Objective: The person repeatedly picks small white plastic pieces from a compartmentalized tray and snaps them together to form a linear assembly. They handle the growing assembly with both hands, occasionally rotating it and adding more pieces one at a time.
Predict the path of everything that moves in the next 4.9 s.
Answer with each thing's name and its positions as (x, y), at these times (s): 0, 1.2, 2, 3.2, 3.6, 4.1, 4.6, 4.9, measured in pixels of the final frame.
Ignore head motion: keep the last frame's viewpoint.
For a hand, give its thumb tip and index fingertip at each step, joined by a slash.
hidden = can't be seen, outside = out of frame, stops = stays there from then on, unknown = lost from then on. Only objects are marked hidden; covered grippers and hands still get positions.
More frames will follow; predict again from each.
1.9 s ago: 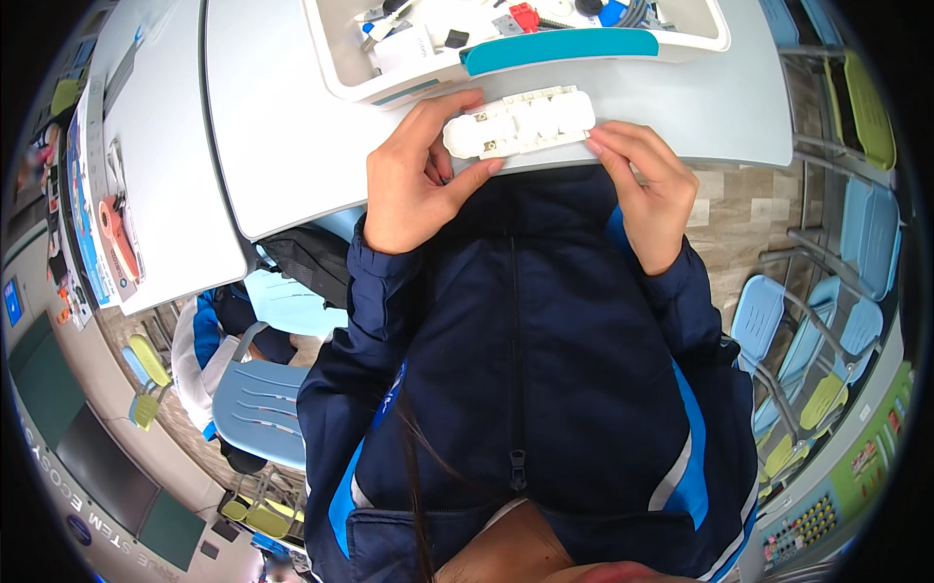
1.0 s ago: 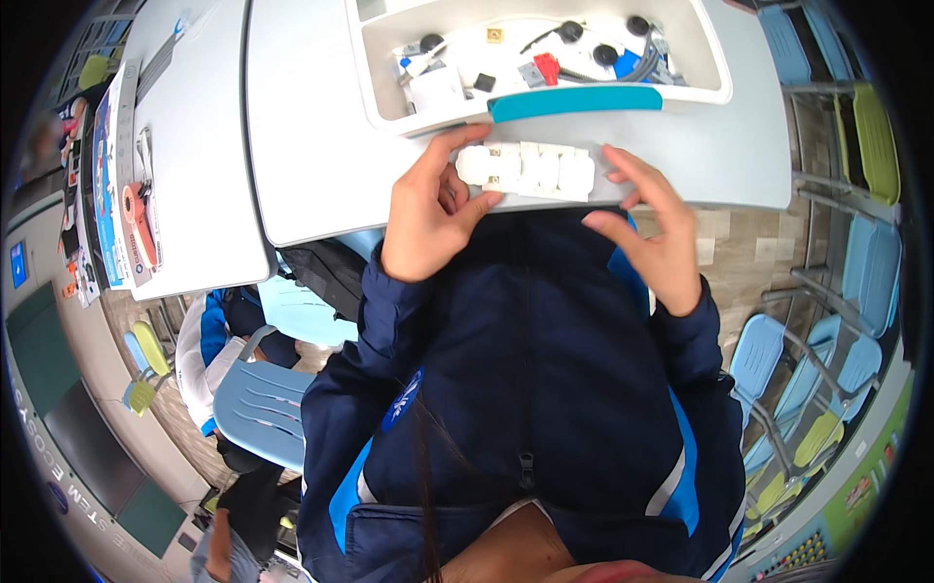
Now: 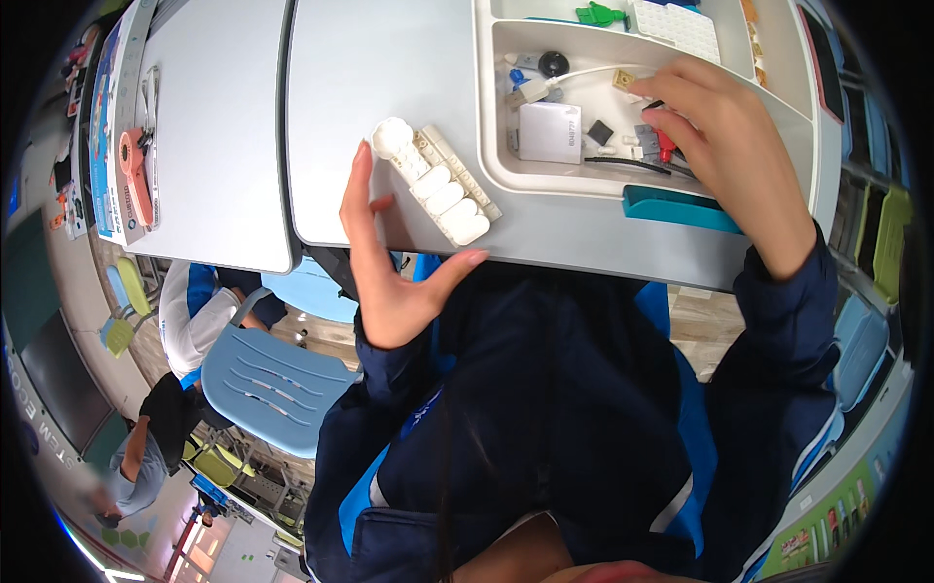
white brick assembly: (436, 184) (452, 194) (453, 195) (452, 194) (449, 200) stops
left hand: (476, 247)/(362, 154) (479, 240)/(394, 133) (477, 244)/(391, 137) (479, 243)/(395, 135) (481, 247)/(381, 141) (484, 259)/(381, 149) (482, 265)/(383, 154) (484, 257)/(385, 147)
right hand: (667, 115)/(654, 92) (516, 235)/(516, 216) (512, 247)/(512, 236) (516, 232)/(515, 234) (569, 313)/(571, 281) (657, 136)/(622, 122) (660, 135)/(632, 111) (681, 171)/(661, 152)

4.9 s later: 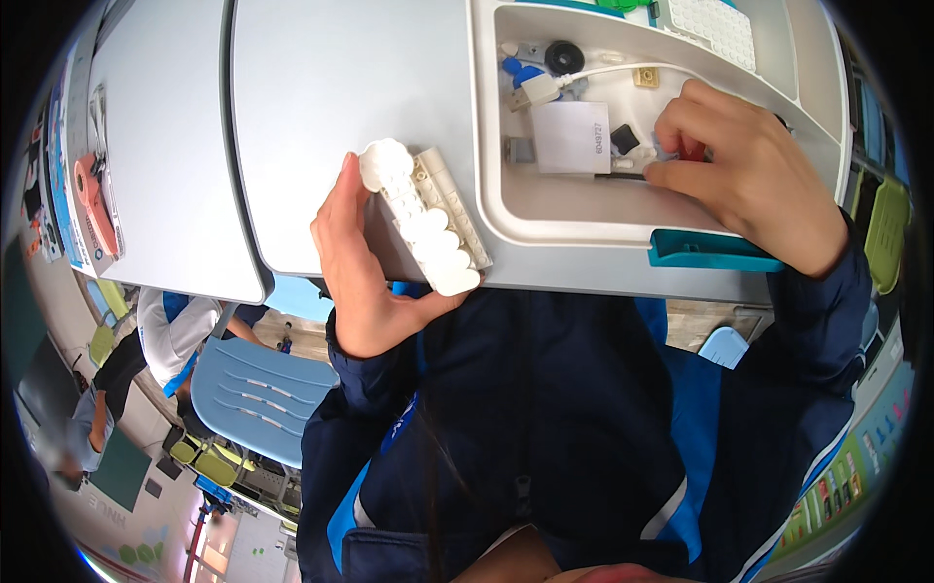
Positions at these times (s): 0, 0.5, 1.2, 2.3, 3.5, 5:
white brick assembly: (425, 217) (437, 200) (440, 202) (454, 235) (576, 271) (570, 272)
small white plastic piece: hidden (578, 327) (510, 254) hidden hidden hidden
small white plastic piece: hidden hidden hidden hidden (719, 138) (608, 276)
left hand: (470, 272)/(349, 161) (483, 247)/(348, 152) (478, 246)/(351, 156) (516, 301)/(358, 190) (528, 300)/(452, 181) (542, 283)/(472, 161)
right hand: (694, 183)/(675, 163) (591, 322)/(594, 309) (515, 254)/(517, 245) (756, 167)/(744, 134) (727, 137)/(698, 117) (620, 305)/(620, 286)

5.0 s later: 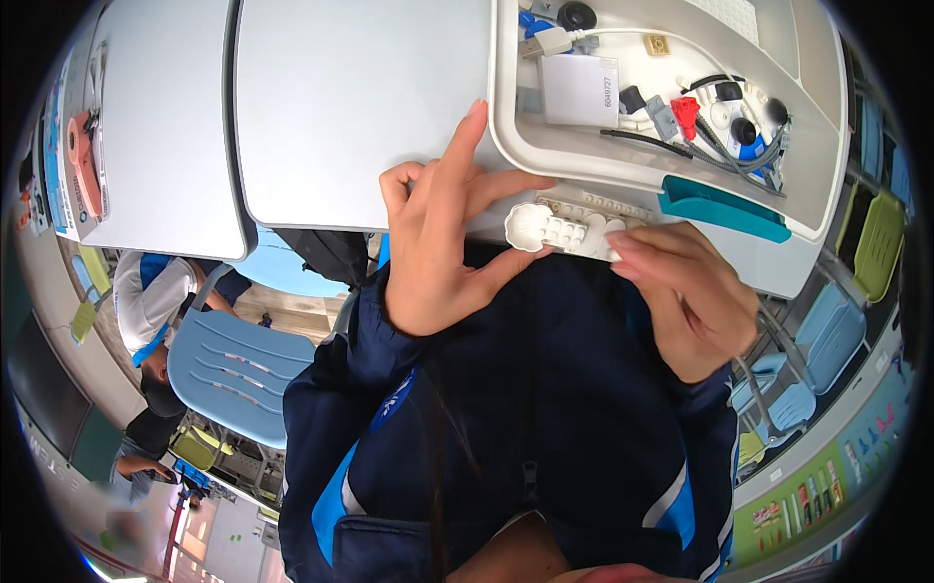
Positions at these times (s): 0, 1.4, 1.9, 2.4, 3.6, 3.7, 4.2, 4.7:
small white plastic piece: hidden hidden (634, 121) (748, 185) (563, 224) (564, 225) hidden hidden
left hand: (541, 245)/(479, 104) (544, 246)/(492, 121) (550, 246)/(489, 122) (549, 243)/(489, 118) (547, 240)/(497, 116) (547, 239)/(498, 123) (542, 238)/(491, 120) (553, 258)/(482, 121)
right hand: (625, 266)/(629, 242) (735, 211)/(740, 176) (669, 137)/(658, 115) (753, 211)/(748, 179) (593, 234)/(580, 227) (594, 235)/(580, 230) (600, 237)/(581, 212) (712, 120)/(696, 103)

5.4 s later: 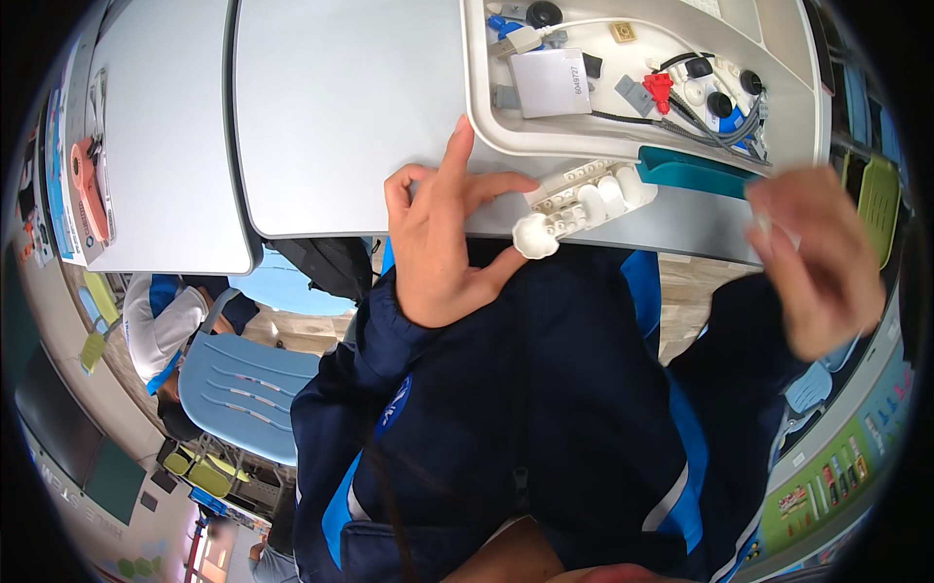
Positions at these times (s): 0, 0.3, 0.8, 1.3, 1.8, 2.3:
small white plastic piece: (762, 223) (590, 262) (569, 237) (579, 238) (569, 240) (569, 241)
right hand: (741, 240)/(758, 227) (589, 277)/(599, 256) (569, 248)/(577, 234) (575, 251)/(581, 239) (573, 258)/(577, 243) (578, 276)/(588, 251)

